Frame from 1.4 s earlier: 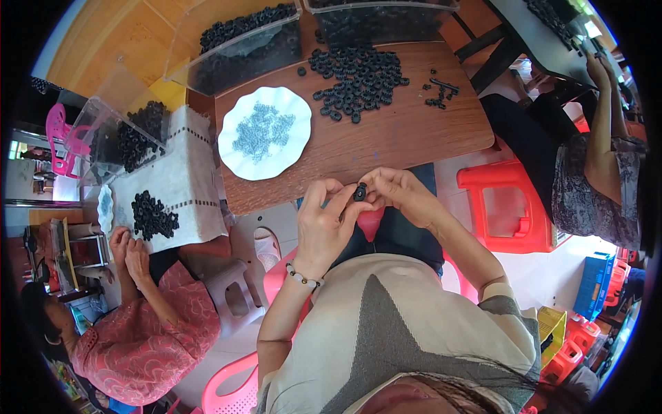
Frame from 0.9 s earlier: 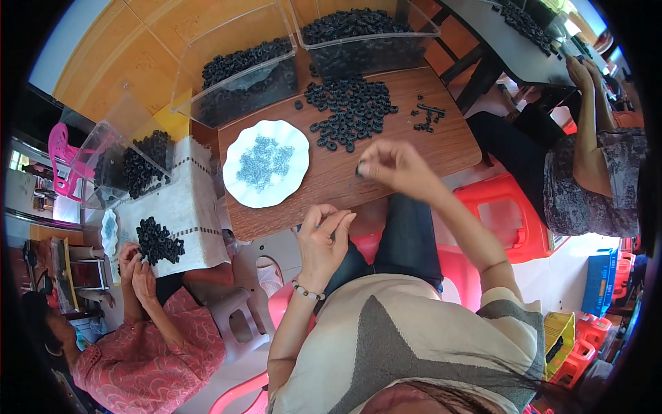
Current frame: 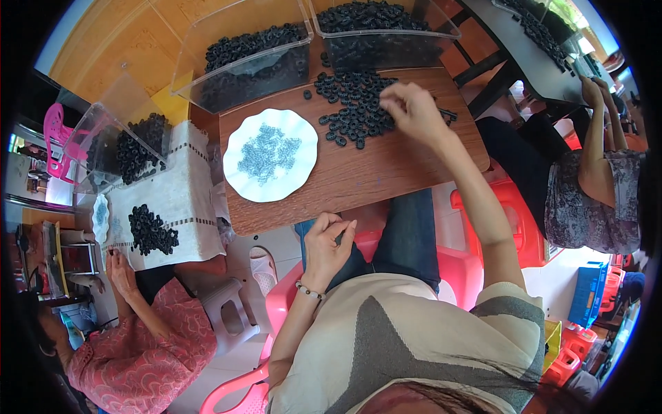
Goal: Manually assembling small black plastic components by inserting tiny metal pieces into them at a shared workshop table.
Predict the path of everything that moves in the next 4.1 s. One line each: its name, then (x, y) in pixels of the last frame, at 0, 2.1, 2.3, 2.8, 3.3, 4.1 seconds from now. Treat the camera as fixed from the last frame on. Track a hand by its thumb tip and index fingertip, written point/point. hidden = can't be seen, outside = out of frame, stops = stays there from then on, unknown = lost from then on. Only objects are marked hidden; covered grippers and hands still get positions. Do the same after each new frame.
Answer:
black plastic oval housing: hidden (325, 213) (323, 216) (308, 209) (282, 198) hidden
left hand: (354, 225)/(350, 223) (317, 212)/(323, 204) (315, 215)/(320, 206) (304, 212)/(305, 198) (283, 198)/(282, 183) (271, 163)/(273, 163)
right hand: (386, 104)/(385, 98) (316, 169)/(312, 163) (295, 169)/(290, 167) (285, 157)/(283, 156) (280, 143)/(279, 142) (283, 134)/(282, 133)

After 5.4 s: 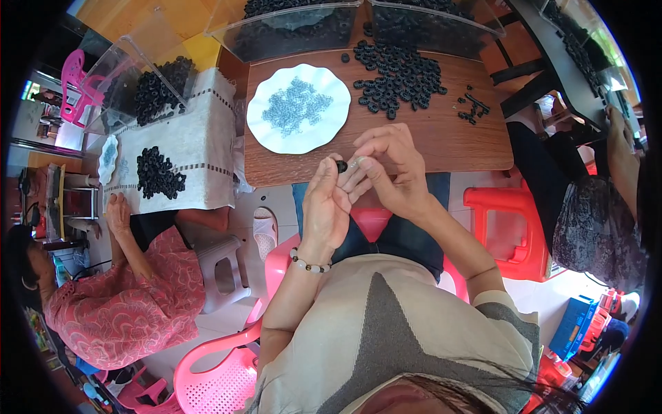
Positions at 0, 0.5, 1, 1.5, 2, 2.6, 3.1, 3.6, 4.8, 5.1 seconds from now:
black plastic oval housing: (340, 167) (347, 167) (350, 171) (361, 184) (361, 184) (362, 185) (362, 179) (374, 176) (378, 195) (379, 193)
small black plastic plunger: hidden hidden hidden hidden hidden hidden (402, 128) (386, 169) hidden hidden
left hand: (325, 160)/(339, 157) (333, 164)/(345, 159) (338, 164)/(350, 163) (361, 185)/(359, 174) (357, 180)/(365, 175) (356, 184)/(367, 177) (359, 181)/(368, 172) (380, 185)/(375, 165) (371, 199)/(379, 184) (375, 201)/(381, 183)
right hand: (365, 160)/(363, 153) (360, 164)/(359, 160) (363, 177)/(361, 163) (375, 187)/(370, 175) (408, 110)/(419, 107) (409, 104)/(413, 99) (407, 128)/(404, 122) (395, 172)/(389, 163) (390, 196)/(389, 194) (392, 196)/(391, 194)

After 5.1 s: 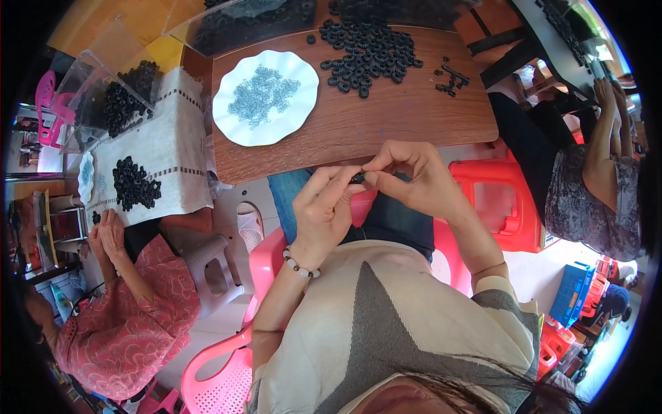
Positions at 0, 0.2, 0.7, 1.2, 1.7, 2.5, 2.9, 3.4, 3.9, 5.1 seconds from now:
black plastic oval housing: (357, 178) (355, 176) (357, 175) (356, 179) (361, 181) (366, 186) (365, 187) (365, 187) (369, 193) (374, 189)
small black plastic plunger: hidden (364, 168) (366, 169) (365, 174) (369, 176) (374, 180) (374, 181) (374, 183) hidden (384, 185)
left hand: (353, 186)/(357, 166) (357, 184)/(355, 165) (360, 183)/(361, 165) (358, 185)/(357, 166) (359, 187)/(362, 169) (365, 191)/(366, 173) (366, 193)/(366, 174) (366, 194)/(367, 176) (359, 199)/(370, 182) (372, 197)/(377, 176)
right hand: (370, 179)/(370, 178) (370, 179)/(367, 173) (375, 178)/(371, 167) (371, 175)/(371, 175) (374, 177)/(379, 179) (379, 186)/(376, 178) (381, 184)/(379, 178) (381, 185)/(381, 185) (381, 194)/(381, 192) (390, 181)/(376, 179)

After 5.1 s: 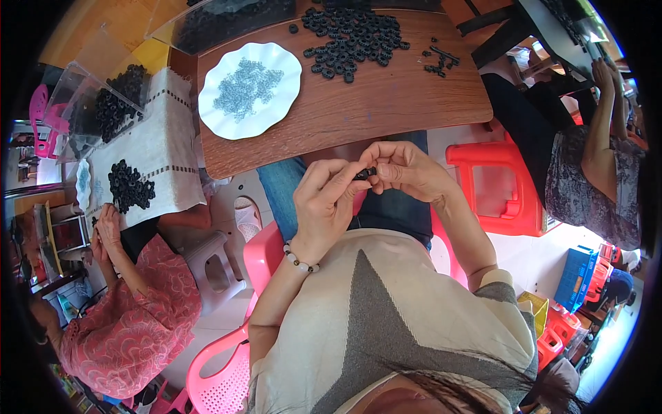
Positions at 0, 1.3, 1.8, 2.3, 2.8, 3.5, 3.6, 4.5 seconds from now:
black plastic oval housing: (362, 175) (376, 190) (377, 194) (376, 195) (367, 195) (346, 165) (345, 163) (369, 59)
left hand: (360, 183)/(364, 162) (378, 199)/(380, 174) (379, 202)/(380, 180) (376, 202)/(379, 181) (358, 201)/(369, 179) (349, 179)/(341, 155) (350, 177)/(340, 152) (331, 145)/(328, 140)
right hand: (378, 166)/(364, 165) (398, 181)/(358, 186) (394, 187)/(361, 187) (391, 186)/(359, 191) (378, 184)/(355, 186) (381, 139)/(353, 165) (376, 139)/(352, 162) (370, 59)/(374, 60)

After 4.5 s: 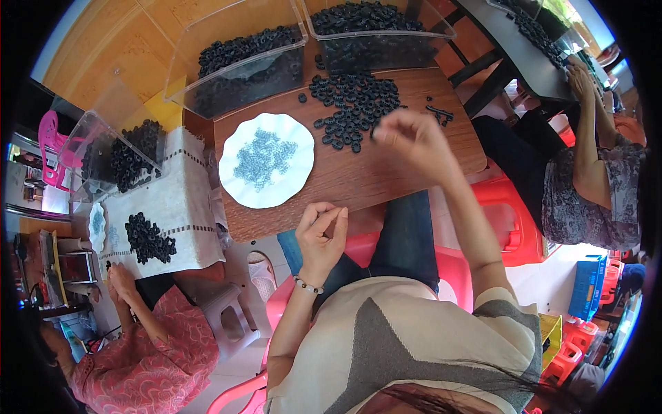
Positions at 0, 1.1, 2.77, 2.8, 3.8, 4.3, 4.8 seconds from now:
black plastic oval housing: hidden hidden (300, 213) (299, 212) (324, 214) stops
left hand: (345, 212)/(341, 207) (341, 217)/(339, 215) (312, 214)/(295, 203) (311, 214)/(294, 203) (330, 215)/(320, 202) (333, 212)/(322, 197) (337, 214)/(325, 199)
right hand: (376, 135)/(378, 133) (361, 152)/(372, 147) (281, 174)/(281, 170) (281, 174)/(282, 171) (329, 209)/(335, 204) (368, 126)/(366, 122) (372, 131)/(368, 123)

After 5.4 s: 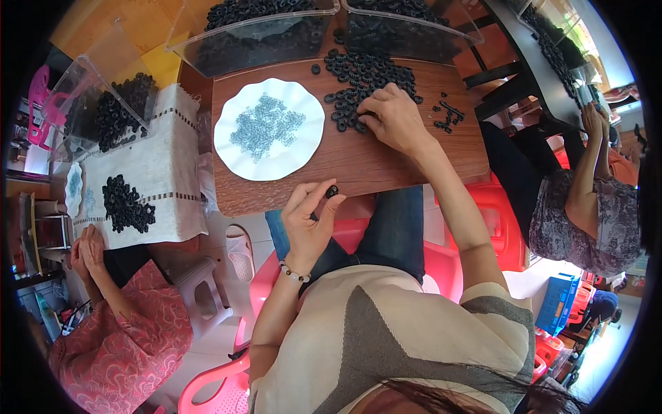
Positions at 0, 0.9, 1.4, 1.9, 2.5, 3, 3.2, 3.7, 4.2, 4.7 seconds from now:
black plastic oval housing: (331, 191) (356, 200) (361, 206) (366, 215) (367, 212) (376, 219) (379, 223) (375, 222) (371, 213) (369, 209)
small black plastic plunger: hidden (368, 191) (369, 201) (372, 204) (377, 208) (384, 215) (386, 220) hidden hidden hidden
left hand: (341, 198)/(332, 180) (360, 209)/(358, 188) (361, 213)/(363, 194) (359, 221)/(365, 205) (369, 222)/(369, 204) (374, 228)/(376, 211) (373, 230)/(378, 213) (370, 227)/(376, 212) (371, 226)/(368, 204) (373, 222)/(366, 200)
right hand: (368, 116)/(365, 110) (376, 192)/(370, 184) (376, 206)/(374, 197) (377, 215)/(379, 212) (389, 203)/(377, 194) (394, 196)/(366, 217) (397, 205)/(367, 220) (388, 208)/(361, 219) (397, 183)/(361, 208) (375, 207)/(373, 210)

